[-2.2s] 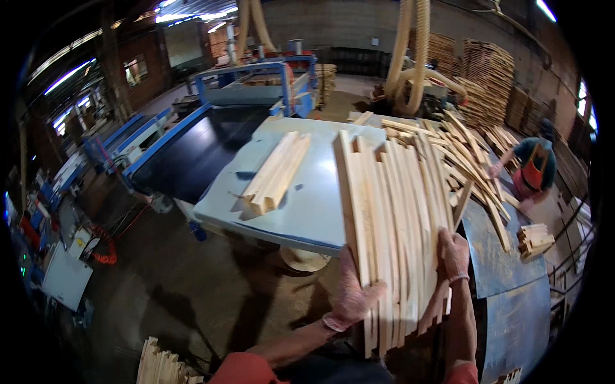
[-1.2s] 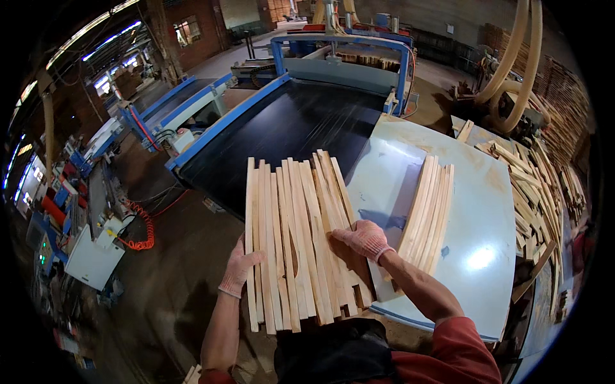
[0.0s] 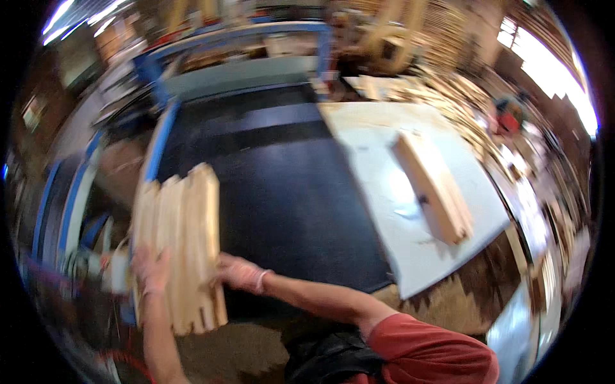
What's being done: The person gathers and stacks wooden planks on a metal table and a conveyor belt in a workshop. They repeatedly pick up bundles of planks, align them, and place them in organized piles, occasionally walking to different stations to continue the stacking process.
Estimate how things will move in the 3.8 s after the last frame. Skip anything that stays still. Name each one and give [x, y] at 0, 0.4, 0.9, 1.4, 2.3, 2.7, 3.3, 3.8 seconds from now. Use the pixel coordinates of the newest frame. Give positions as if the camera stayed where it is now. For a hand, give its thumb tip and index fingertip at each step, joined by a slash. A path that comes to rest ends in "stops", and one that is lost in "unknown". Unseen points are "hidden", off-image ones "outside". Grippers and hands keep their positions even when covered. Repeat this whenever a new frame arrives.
bundle of pale wooden strips: [181, 250] [284, 224] hidden hidden hidden hidden hidden hidden
left hand: [164, 254]/[143, 247] [329, 285]/[334, 274] [449, 332]/[444, 331] outside unknown
right hand: [215, 275]/[223, 270] [368, 324]/[373, 323] [426, 363]/[421, 365] outside outside outside unknown

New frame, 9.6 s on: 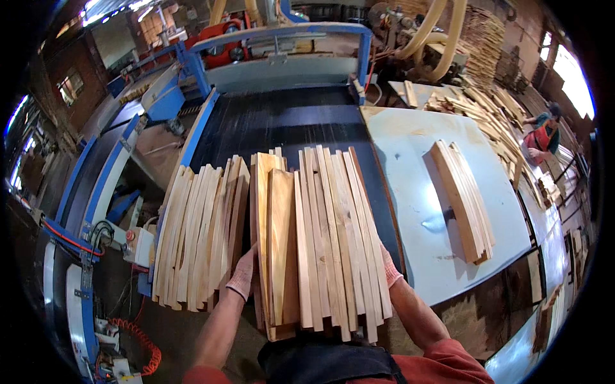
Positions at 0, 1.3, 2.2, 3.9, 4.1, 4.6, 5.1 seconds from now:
thick bundle of pale wooden strips: [319, 240] [304, 226] [389, 221] [326, 225] [321, 224] [312, 224] [325, 154]
left hand: [257, 242]/[264, 244] [266, 237]/[255, 218] [394, 236]/[374, 207] [308, 248]/[283, 222] [183, 251]/[150, 239] [139, 247]/[122, 238] [211, 282]/[223, 276]
right hand: [371, 229]/[352, 230] [354, 215]/[354, 212] [420, 213]/[423, 225] [416, 214]/[427, 190] [388, 216]/[397, 196] [380, 208]/[386, 211] [381, 210]/[386, 204]

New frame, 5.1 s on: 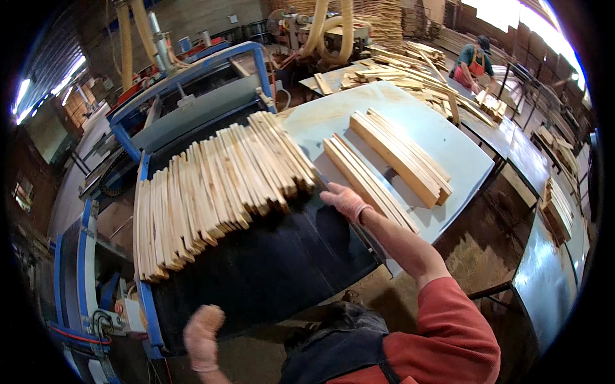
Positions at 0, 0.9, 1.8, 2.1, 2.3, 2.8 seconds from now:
left hand: [198, 317]/[207, 309] [331, 305]/[341, 307] outside outside unknown
right hand: [322, 195]/[327, 189] [346, 301]/[346, 285] outside outside outside outside

